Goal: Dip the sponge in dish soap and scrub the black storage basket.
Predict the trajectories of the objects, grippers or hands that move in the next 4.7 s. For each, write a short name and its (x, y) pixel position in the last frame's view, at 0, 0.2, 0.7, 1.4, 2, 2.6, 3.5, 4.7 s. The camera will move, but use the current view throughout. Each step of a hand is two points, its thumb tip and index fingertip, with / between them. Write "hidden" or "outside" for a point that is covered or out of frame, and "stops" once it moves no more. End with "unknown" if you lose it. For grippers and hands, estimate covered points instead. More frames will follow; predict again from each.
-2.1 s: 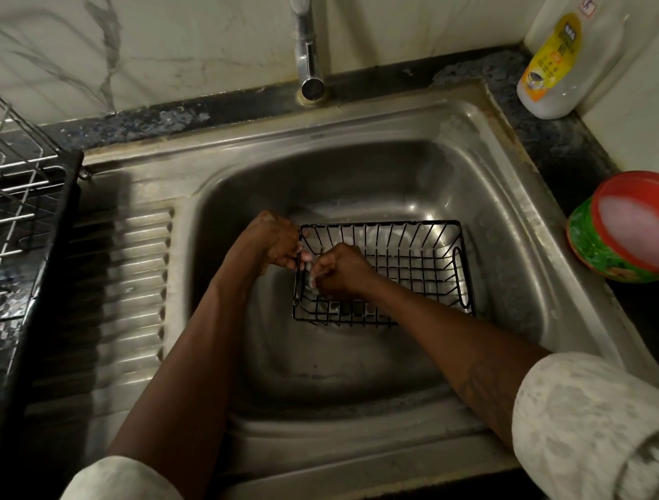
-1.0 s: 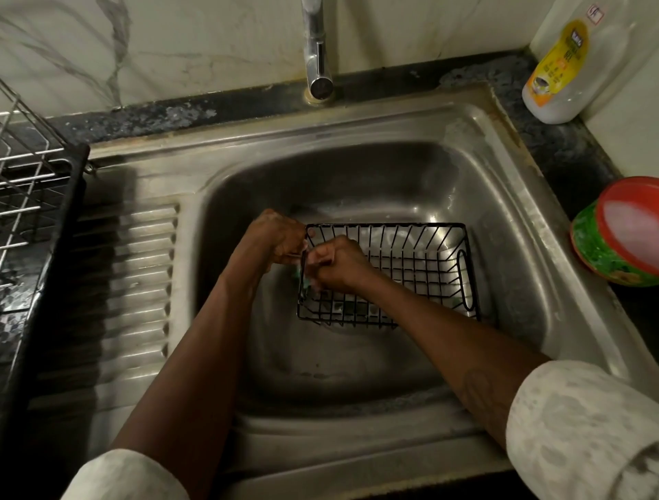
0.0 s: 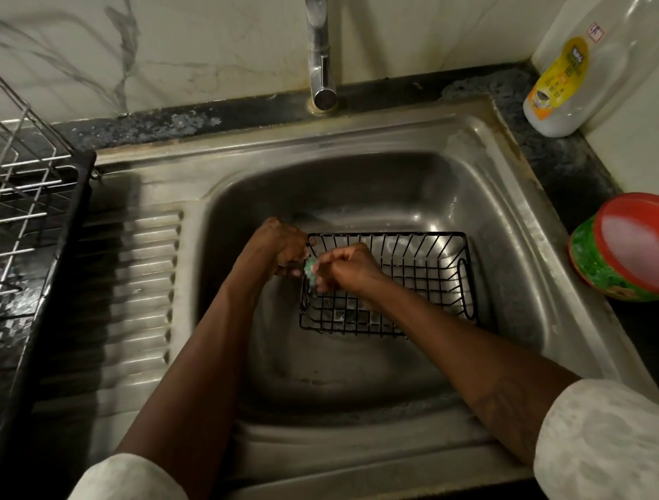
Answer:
black wire storage basket: (388, 283) (386, 283) (375, 272) (379, 267) (379, 267) (369, 270) (323, 241) (346, 236)
small green sponge: (310, 270) (312, 318) (338, 280) (621, 192) (499, 225) (424, 246) (403, 247) (383, 285)
left hand: (299, 240)/(299, 238) (296, 248)/(301, 247) (292, 265)/(290, 261) (597, 197)/(599, 205) (528, 213)/(530, 218) (310, 273)/(290, 260) (287, 154)/(286, 215) (317, 161)/(297, 222)
right hand: (316, 274)/(314, 272) (320, 311)/(320, 310) (339, 285)/(339, 284) (650, 203)/(633, 184) outside (420, 251)/(416, 247) (413, 247)/(408, 247) (401, 305)/(386, 291)

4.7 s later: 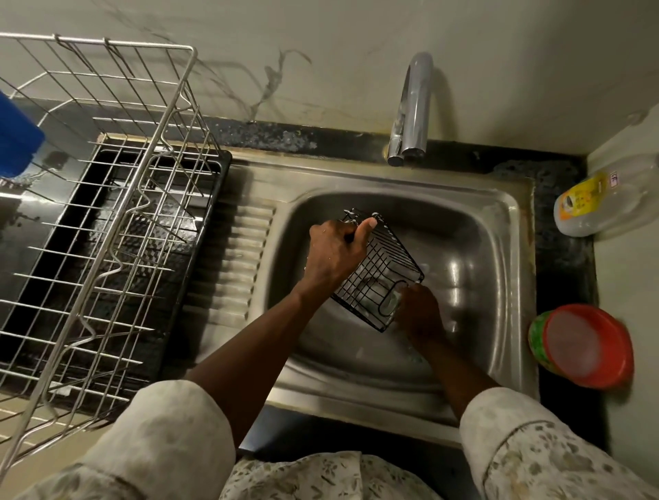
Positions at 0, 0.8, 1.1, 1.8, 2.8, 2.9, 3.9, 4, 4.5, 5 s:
black wire storage basket: (375, 273) (377, 267) (375, 266) (369, 276) (347, 295) (349, 293) (365, 274) (368, 273) (378, 270) (376, 269)
small green sponge: (397, 296) (365, 301) (379, 285) (391, 309) (395, 296) (395, 294) (393, 273) (400, 271) (393, 264) (399, 267)
left hand: (372, 219)/(348, 254) (380, 225)/(354, 258) (377, 223)/(352, 258) (347, 233)/(338, 269) (338, 263)/(322, 266) (339, 259)/(318, 267) (360, 252)/(324, 270) (364, 252)/(331, 273) (358, 263)/(336, 282) (356, 259)/(333, 280)
right hand: (406, 315)/(399, 301) (368, 303)/(366, 304) (384, 292)/(379, 285) (401, 324)/(392, 319) (399, 295)/(393, 295) (402, 299)/(395, 292) (393, 278)/(392, 277) (400, 277)/(399, 273) (381, 283)/(379, 283) (389, 271)/(395, 274)

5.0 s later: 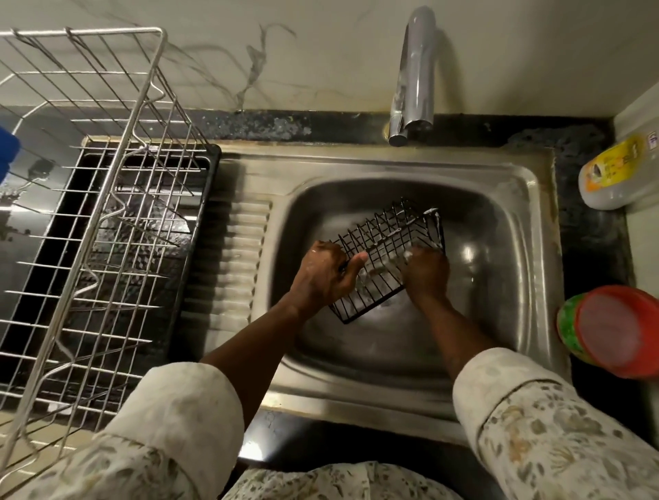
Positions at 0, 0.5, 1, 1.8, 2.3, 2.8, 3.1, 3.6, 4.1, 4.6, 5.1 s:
small green sponge: (408, 255) (394, 267) (377, 281) (363, 300) (424, 268) (427, 265) (405, 283) (432, 265) (378, 299) (347, 322) (349, 324)
left hand: (361, 251)/(338, 276) (355, 248)/(329, 277) (360, 258)/(337, 282) (358, 255)/(337, 282) (359, 258)/(339, 287) stops
right hand: (398, 260)/(404, 263) (349, 294)/(350, 297) (384, 298)/(376, 288) (372, 317)/(356, 300) (428, 282)/(419, 269) (438, 274)/(435, 263) (418, 289)/(411, 280) (437, 279)/(431, 264) (390, 312)/(377, 290) (353, 331)/(349, 325) (356, 330)/(355, 328)

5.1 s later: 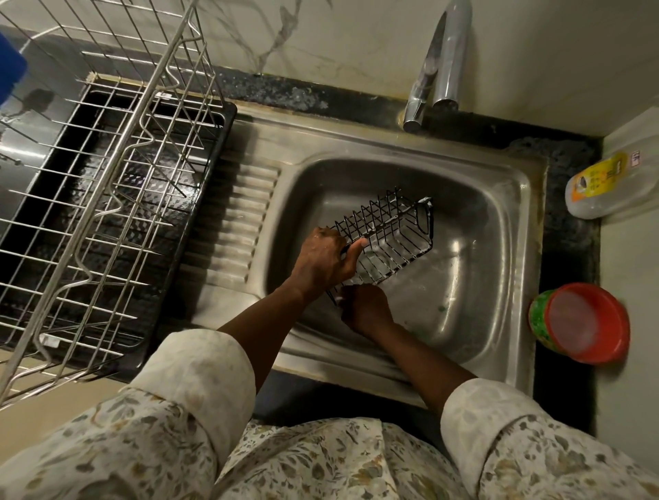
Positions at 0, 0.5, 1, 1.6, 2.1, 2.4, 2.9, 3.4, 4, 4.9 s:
small green sponge: (339, 298) (334, 291) (337, 292) (348, 260) (359, 227) (405, 236) (434, 226) (443, 217) (399, 197) (419, 213)
left hand: (362, 238)/(337, 261) (360, 236)/(334, 260) (355, 229)/(326, 255) (347, 223)/(329, 257) (356, 249)/(355, 250) (364, 260)/(351, 258) (368, 257)/(353, 262) stops
right hand: (345, 304)/(343, 302) (335, 290)/(333, 300) (334, 289)/(335, 300) (341, 271)/(333, 270) (361, 229)/(362, 224) (403, 238)/(404, 225) (443, 236)/(439, 223) (447, 229)/(439, 221) (411, 201)/(401, 192) (436, 219)/(428, 215)

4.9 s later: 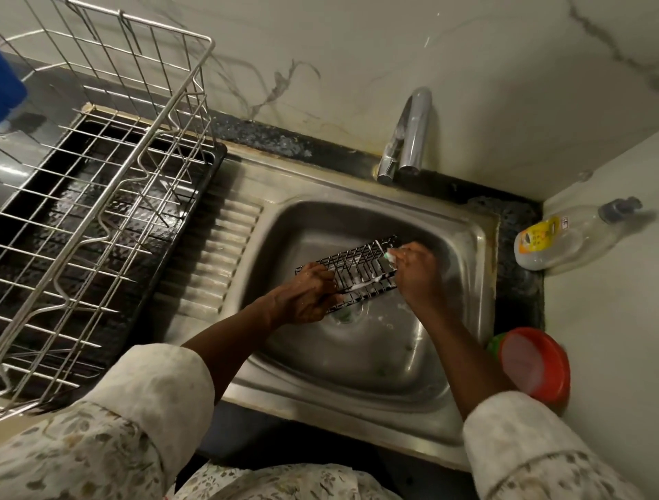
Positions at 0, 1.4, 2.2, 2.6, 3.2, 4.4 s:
small green sponge: (389, 256) (398, 243) (352, 280) (339, 252) (350, 251) (337, 250)
left hand: (343, 293)/(330, 300) (345, 294)/(326, 301) (334, 297)/(336, 292) (336, 297)/(338, 286) (330, 300)/(333, 296) (324, 266)/(317, 270)
right hand: (404, 263)/(397, 259) (408, 247)/(403, 246) (364, 285)/(352, 281) (354, 253)/(341, 253) (366, 260)/(351, 250) (344, 251)/(336, 247)

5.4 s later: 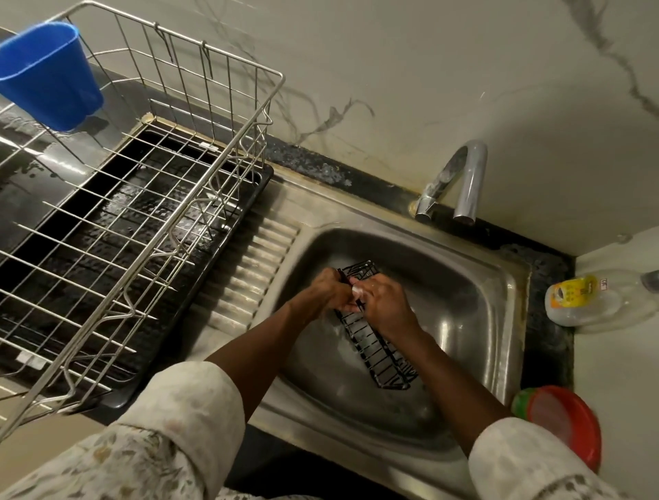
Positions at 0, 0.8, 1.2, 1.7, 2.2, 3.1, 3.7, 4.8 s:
black wire storage basket: (373, 330) (377, 333) (375, 333) (377, 332) (379, 328) (388, 322) (377, 352) (366, 347)
small green sponge: (356, 292) (346, 275) (347, 280) (349, 276) (382, 277) (411, 267) (379, 308) (363, 301)
left hand: (358, 297)/(360, 293) (355, 305)/(359, 293) (360, 315)/(360, 295) (363, 308)/(365, 288) (356, 307)/(359, 284) (369, 311)/(376, 297) (362, 328)/(359, 336) (360, 303)/(349, 330)
right hand: (362, 290)/(353, 284) (351, 271)/(350, 278) (361, 282)/(350, 281) (362, 278)/(355, 276) (391, 281)/(382, 273) (417, 267)/(413, 258) (379, 310)/(372, 298) (368, 298)/(359, 296)

